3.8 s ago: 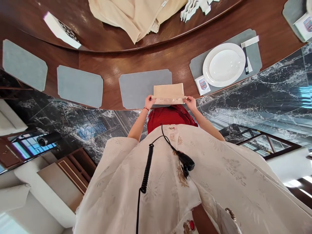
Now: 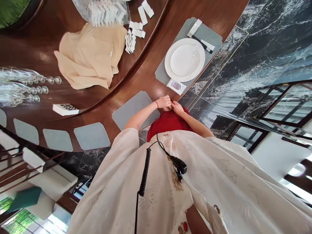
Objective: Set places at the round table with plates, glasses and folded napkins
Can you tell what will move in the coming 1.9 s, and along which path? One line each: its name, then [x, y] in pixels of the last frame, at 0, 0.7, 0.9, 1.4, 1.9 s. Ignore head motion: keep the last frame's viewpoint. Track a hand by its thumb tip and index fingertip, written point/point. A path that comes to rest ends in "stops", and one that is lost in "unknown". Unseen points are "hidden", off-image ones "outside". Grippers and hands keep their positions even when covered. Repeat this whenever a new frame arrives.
folded beige napkin: [169, 107] [169, 107] [168, 105] [172, 108] [175, 103]
left hand: [170, 99]/[169, 99] [172, 101]/[170, 101] [170, 101]/[170, 103] [169, 109]/[168, 109] [176, 105]/[177, 100]
right hand: [173, 106]/[170, 105] [172, 109]/[166, 109] [175, 109]/[169, 108] [172, 107]/[174, 106] [174, 98]/[176, 98]

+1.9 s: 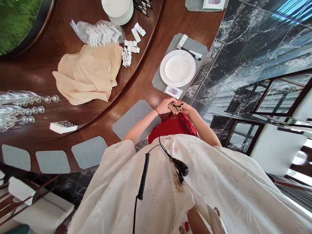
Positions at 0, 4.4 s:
left hand: [177, 108]/[177, 104] [32, 154]/[27, 151]
right hand: [173, 103]/[174, 103] [35, 138]/[38, 135]

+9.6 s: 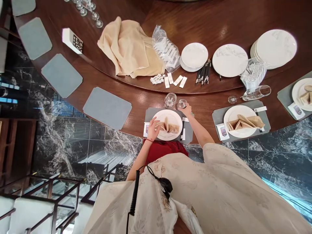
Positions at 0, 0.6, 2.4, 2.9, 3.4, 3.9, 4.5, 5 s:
large wooden turntable: [188, 23] [188, 23] [137, 3] outside outside outside [123, 1] [126, 2]
clear plastic bag of utensils: [253, 73] [253, 73] [253, 73] [253, 73] [253, 73] [253, 73] [253, 73] [182, 94]
left hand: [160, 126]/[160, 122] [143, 136]/[143, 133] [107, 65]/[102, 60] [99, 59]/[98, 56] [81, 47]/[77, 42] [102, 71]/[102, 71] [101, 71]/[102, 73] [94, 67]/[93, 69]
right hand: [178, 109]/[184, 105] [178, 114]/[185, 107] [159, 95]/[158, 95] [149, 93]/[149, 94] [127, 82]/[129, 86] [114, 78]/[115, 82] [146, 106]/[147, 107] [164, 89]/[171, 89]

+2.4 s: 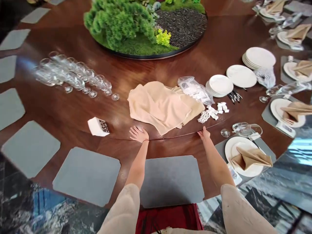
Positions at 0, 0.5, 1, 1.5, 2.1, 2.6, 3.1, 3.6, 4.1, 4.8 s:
large wooden turntable: [149, 68] [135, 68] [133, 69] [134, 73] [141, 72] [144, 71] [150, 74] stops
clear plastic bag of utensils: [266, 77] [266, 77] [266, 77] [266, 77] [266, 77] [214, 113] [208, 107] stops
large white plate: [241, 76] [241, 76] [241, 76] [241, 76] [241, 76] [241, 76] [241, 76] [241, 76] [188, 103] [175, 154]
left hand: [142, 128]/[134, 126] [132, 127]/[127, 125] [108, 126]/[101, 123] [139, 137]/[138, 136] [136, 137]/[138, 138] [126, 138]/[127, 140] [121, 137]/[122, 140] [123, 140]/[125, 140] [136, 167]/[137, 167] [156, 163]/[154, 158]
right hand: [203, 126]/[203, 127] [194, 130]/[192, 130] [168, 132]/[169, 135] [154, 136]/[154, 139] [207, 145]/[207, 145] [210, 119]/[216, 116] [209, 114]/[213, 110] [189, 123]/[191, 122] [189, 118]/[187, 118] [196, 162]/[196, 161]

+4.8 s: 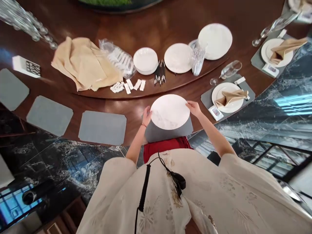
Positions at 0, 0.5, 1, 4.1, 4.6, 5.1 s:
large white plate: [170, 112] [168, 124] stops
small white plate: [145, 59] [145, 59] [145, 59] [170, 113] [169, 122] [168, 123]
left hand: [152, 111]/[150, 109] [157, 119]/[156, 122] [155, 123]/[155, 122] [148, 119]/[149, 120] [143, 127]/[144, 128] [146, 126]/[146, 126]
right hand: [184, 104]/[184, 105] [168, 107]/[168, 107] [183, 123]/[183, 123] [168, 102]/[170, 102] [160, 113]/[161, 114] [159, 116]/[159, 117]

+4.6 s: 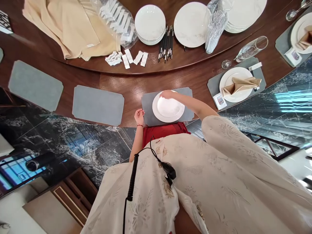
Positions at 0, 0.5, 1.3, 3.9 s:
left hand: [141, 109]/[142, 110] [144, 107]/[145, 109] [158, 110]/[153, 106] [129, 110]/[132, 112]
right hand: [161, 95]/[161, 96] [159, 99]/[159, 99] [179, 107]/[182, 106] [178, 99]/[179, 102]

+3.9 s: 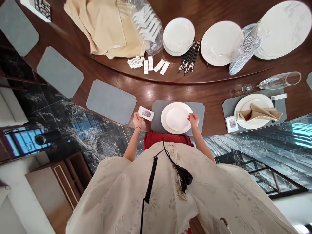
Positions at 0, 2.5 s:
white wet wipe packet: [146, 114] [156, 121]
left hand: [139, 113]/[141, 115] [151, 110]/[151, 109]
right hand: [190, 113]/[189, 115] [191, 120]/[191, 121]

